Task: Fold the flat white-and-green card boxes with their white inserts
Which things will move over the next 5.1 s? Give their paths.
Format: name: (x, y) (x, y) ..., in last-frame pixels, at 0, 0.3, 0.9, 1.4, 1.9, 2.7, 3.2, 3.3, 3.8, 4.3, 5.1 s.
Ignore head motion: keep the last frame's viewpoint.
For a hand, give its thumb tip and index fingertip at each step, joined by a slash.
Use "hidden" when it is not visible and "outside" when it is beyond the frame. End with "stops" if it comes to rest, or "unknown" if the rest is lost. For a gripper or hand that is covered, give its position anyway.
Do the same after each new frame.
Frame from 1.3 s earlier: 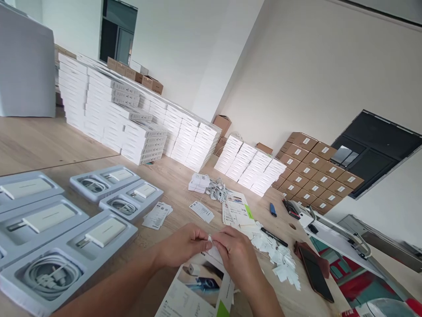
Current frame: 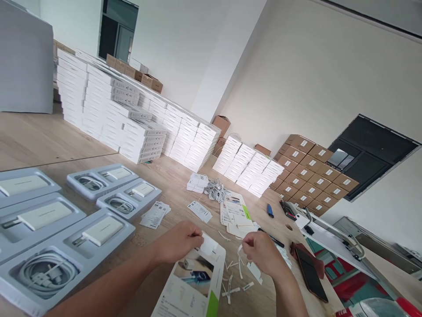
white-and-green card box: (191, 284) (192, 282) (198, 276) (194, 274) (193, 273) (198, 275) (200, 276) (200, 276) (198, 260) (201, 256) (214, 243)
small white hang tab: (212, 239) (213, 237) (217, 232) (211, 236) (210, 236) hidden hidden hidden hidden hidden hidden
left hand: (203, 240)/(190, 245) (203, 234)/(190, 239) (207, 237)/(207, 231) (202, 240)/(211, 231) (205, 238)/(210, 230) (211, 239)/(211, 237) (214, 236)/(214, 237) (213, 234)/(215, 226) (196, 215)/(229, 240) (207, 229)/(221, 246) (208, 217)/(201, 196)
right hand: (247, 247)/(242, 254) (252, 254)/(244, 256) (226, 233)/(222, 236) (225, 236)/(218, 239) (222, 237)/(215, 239) (220, 241)/(222, 227) (223, 240)/(227, 232) (225, 240)/(229, 233) (234, 224)/(235, 220) (232, 230)/(233, 224) (233, 225)/(238, 206)

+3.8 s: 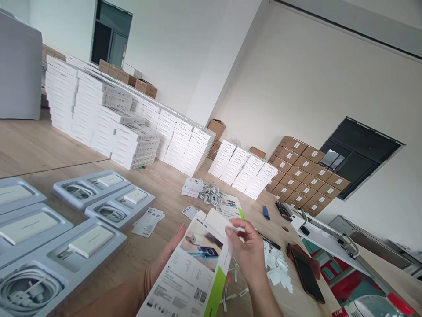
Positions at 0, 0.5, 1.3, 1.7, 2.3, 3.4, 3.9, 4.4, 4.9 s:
white-and-green card box: (193, 269) (195, 264) (209, 250) (195, 272) (191, 282) (192, 284) (193, 280) (190, 269) (210, 290)
left hand: (191, 222)/(224, 246) (202, 235)/(216, 252) (203, 222)/(196, 201) (201, 228)/(205, 221) (204, 239)/(209, 233) (205, 244)/(212, 226) (204, 236)/(208, 227) (197, 225)/(200, 217) (202, 286)/(217, 259)
right hand: (230, 229)/(231, 225) (227, 235)/(229, 229) (228, 230)/(233, 211) (235, 224)/(226, 223) (227, 234)/(226, 239) (220, 241)/(225, 253) (225, 237)/(221, 248) (228, 240)/(222, 229) unknown

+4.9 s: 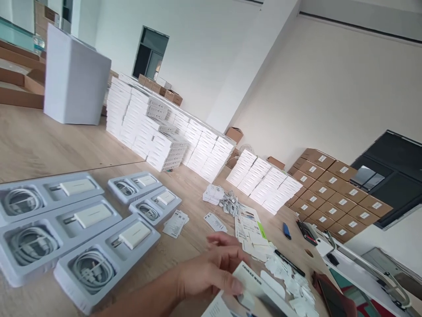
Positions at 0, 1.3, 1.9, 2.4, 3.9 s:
white-and-green card box: (247, 301) (233, 301) (227, 292) (233, 304) (219, 216)
small white hang tab: (272, 284) (267, 294) (244, 271) (253, 296) (200, 201)
small white printed card: hidden (182, 225) (246, 228) (234, 248) hidden
left hand: (240, 296)/(250, 271) (232, 302)/(251, 283) (224, 279)/(236, 260) (228, 289)/(242, 259) (204, 212)/(206, 211)

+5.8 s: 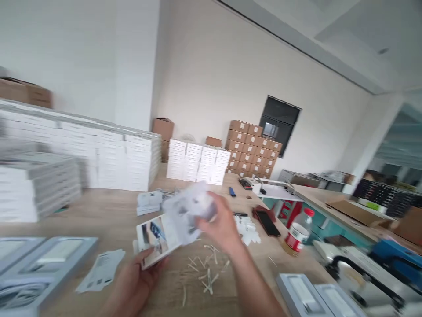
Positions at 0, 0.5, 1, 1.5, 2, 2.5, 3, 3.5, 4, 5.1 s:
white-and-green card box: (158, 238) (172, 233) (163, 226) (178, 235) (164, 272) (149, 289) (159, 288) (159, 289) (148, 292) (152, 281)
small white hang tab: (136, 247) (141, 245) (133, 253) (169, 272) hidden hidden hidden hidden hidden hidden
white insert tray with charger and cable: (189, 211) (211, 210) hidden hidden hidden hidden hidden hidden hidden hidden
left hand: (156, 248)/(156, 236) (163, 246)/(159, 232) (158, 245)/(150, 229) (141, 242)/(148, 219) (150, 240)/(146, 223) (145, 253)/(154, 233) (155, 262)/(165, 247) (152, 261)/(160, 233) (147, 255)/(157, 237) (140, 244)/(149, 226)
right hand: (194, 219)/(204, 194) (216, 213)/(222, 197) (190, 220)/(198, 200) (202, 215)/(205, 198) (186, 229)/(182, 223) (179, 237)/(178, 232) (182, 236)/(184, 241) (172, 251)/(178, 250) (179, 243)/(177, 240) (180, 236)/(175, 227)

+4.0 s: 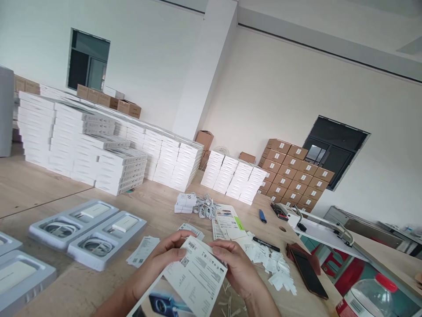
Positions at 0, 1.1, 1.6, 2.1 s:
white-and-green card box: (183, 284) (187, 275) (212, 245) (211, 246)
left hand: (187, 248)/(196, 235) (184, 235)/(190, 221) (197, 262)/(201, 270) (195, 262)/(201, 267)
right hand: (214, 248)/(211, 244) (216, 242)/(211, 231) (234, 229)/(233, 219) (234, 229)/(233, 220)

